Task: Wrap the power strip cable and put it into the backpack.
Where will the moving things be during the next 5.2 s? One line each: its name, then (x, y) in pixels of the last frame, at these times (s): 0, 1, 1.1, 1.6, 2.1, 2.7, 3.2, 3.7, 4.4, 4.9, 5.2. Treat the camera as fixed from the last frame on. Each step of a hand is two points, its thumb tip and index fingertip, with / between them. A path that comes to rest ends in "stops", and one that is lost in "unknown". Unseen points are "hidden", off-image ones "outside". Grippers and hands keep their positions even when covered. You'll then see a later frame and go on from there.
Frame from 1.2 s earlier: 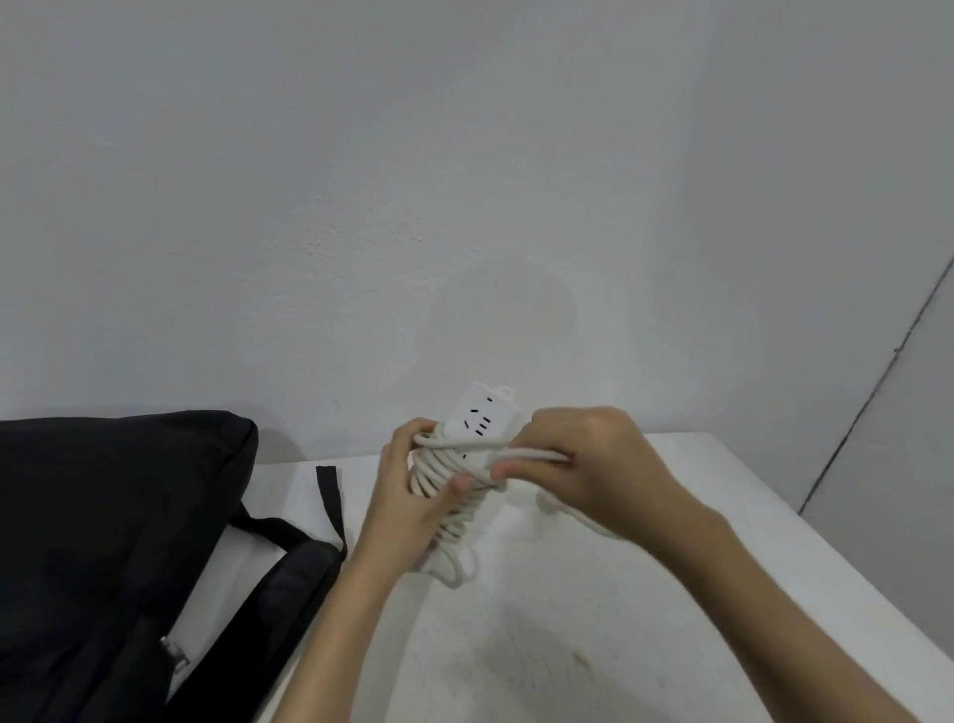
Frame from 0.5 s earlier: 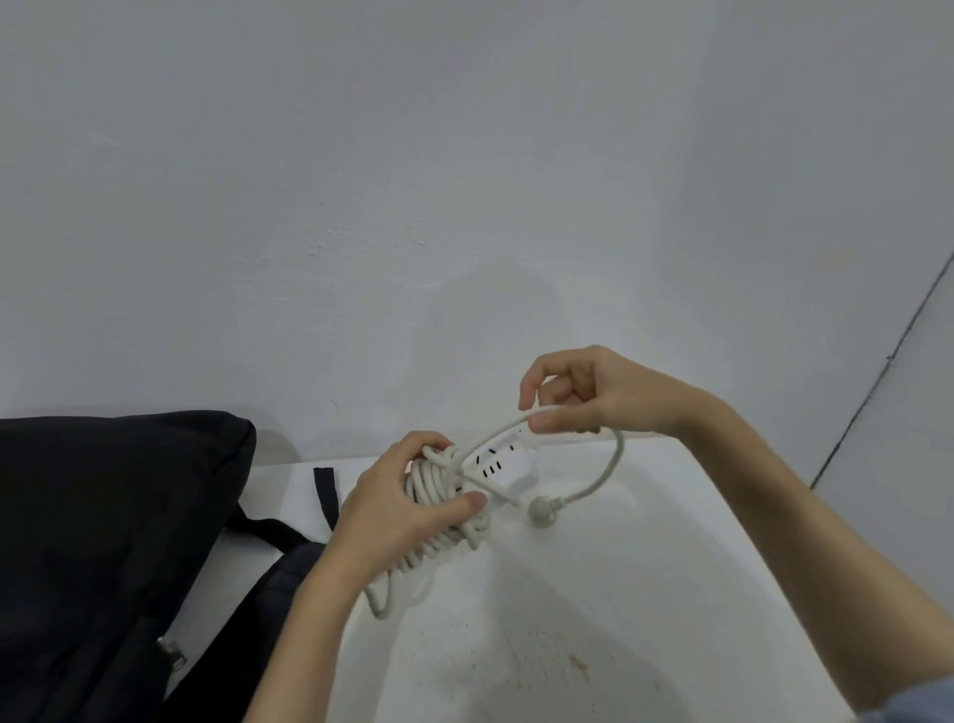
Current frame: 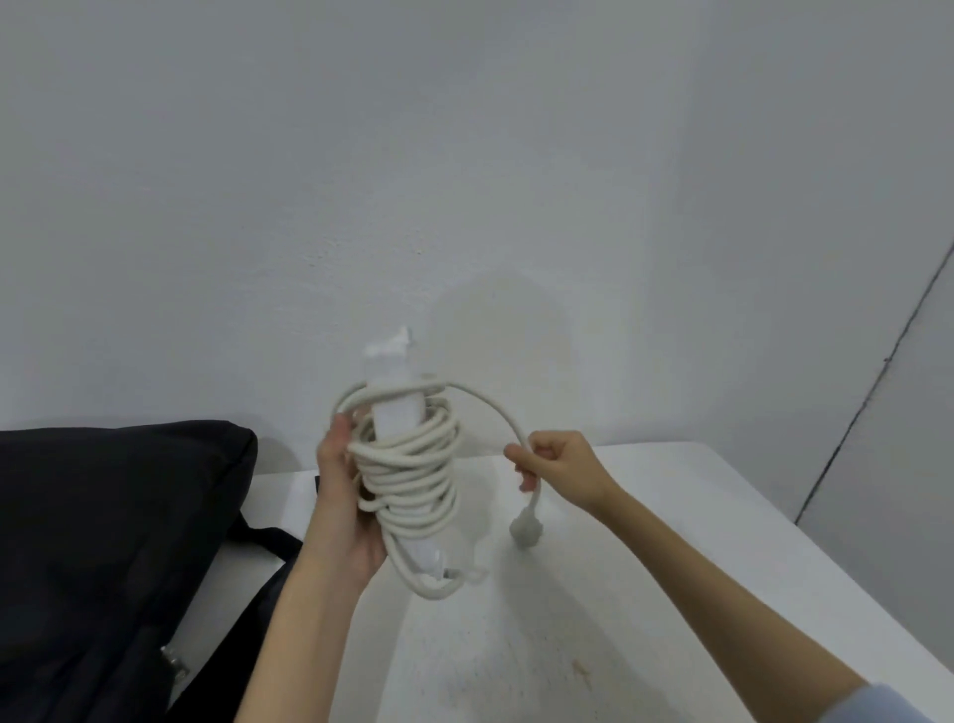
white power strip with cable: (407, 459) (464, 513) (489, 532) (507, 497) (558, 587) outside outside outside hidden hidden hidden
black backpack: (97, 581) (97, 581) (97, 581) (97, 581) (97, 581) (97, 581) (34, 652) outside (69, 681) (90, 666) (72, 669)
left hand: (363, 430)/(429, 415) (476, 480)/(475, 457) (478, 469)/(492, 479) (459, 423)/(488, 430) (510, 481)/(565, 503) outside unknown
right hand: (502, 445)/(522, 469) (469, 490)/(452, 492) (450, 511)/(446, 474) (521, 424)/(508, 432) (549, 531)/(547, 516) (396, 645)/(315, 654) unknown

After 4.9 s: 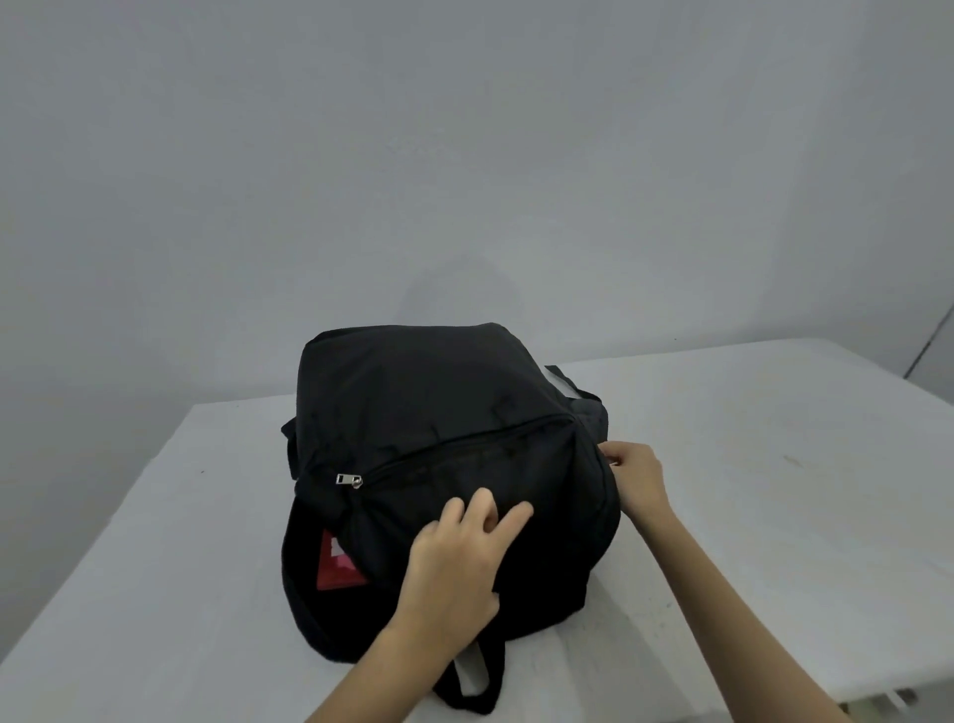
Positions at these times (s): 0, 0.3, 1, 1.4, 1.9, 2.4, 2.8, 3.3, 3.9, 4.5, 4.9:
black backpack: (447, 480) (444, 479) (431, 473) (429, 471) (433, 468) (437, 468) (443, 474) (448, 477) (450, 481) (449, 483) (534, 395)
left hand: (494, 608)/(518, 522) (542, 609)/(523, 523) (565, 662)/(585, 556) (565, 607)/(564, 597) (578, 600)/(569, 592) (384, 650)/(382, 664) (318, 655)/(322, 659) (307, 618)/(287, 632) (287, 458)/(284, 465) (345, 456)/(354, 468) (425, 371)/(446, 395)
right hand: (597, 466)/(591, 474) (619, 506)/(614, 520) (588, 579)/(578, 580) (574, 612)/(563, 609) (609, 593)/(590, 549) (566, 573)/(561, 557) (379, 629)/(377, 589) (367, 635)/(393, 622) (371, 667)/(398, 642) (533, 500)/(541, 530) (681, 276)/(668, 288)

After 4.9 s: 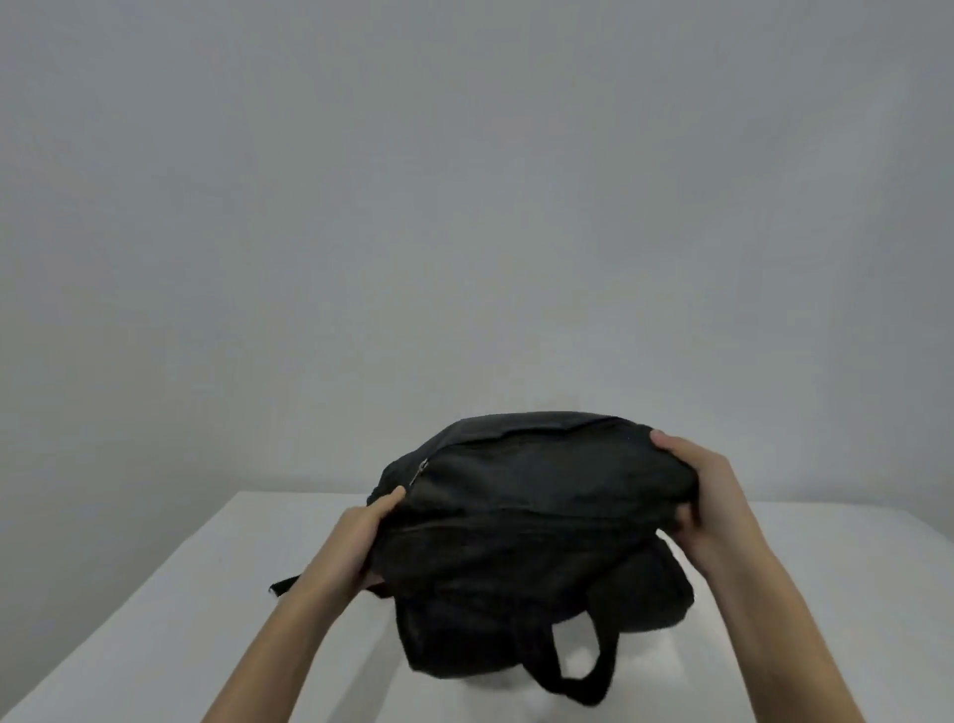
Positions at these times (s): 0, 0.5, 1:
black backpack: (532, 529) (594, 420) (596, 431)
left hand: (408, 495)/(426, 520) (543, 432)/(496, 418) (536, 457)/(504, 465)
right hand: (646, 437)/(633, 447) (696, 300)/(663, 319) (674, 440)/(664, 460)

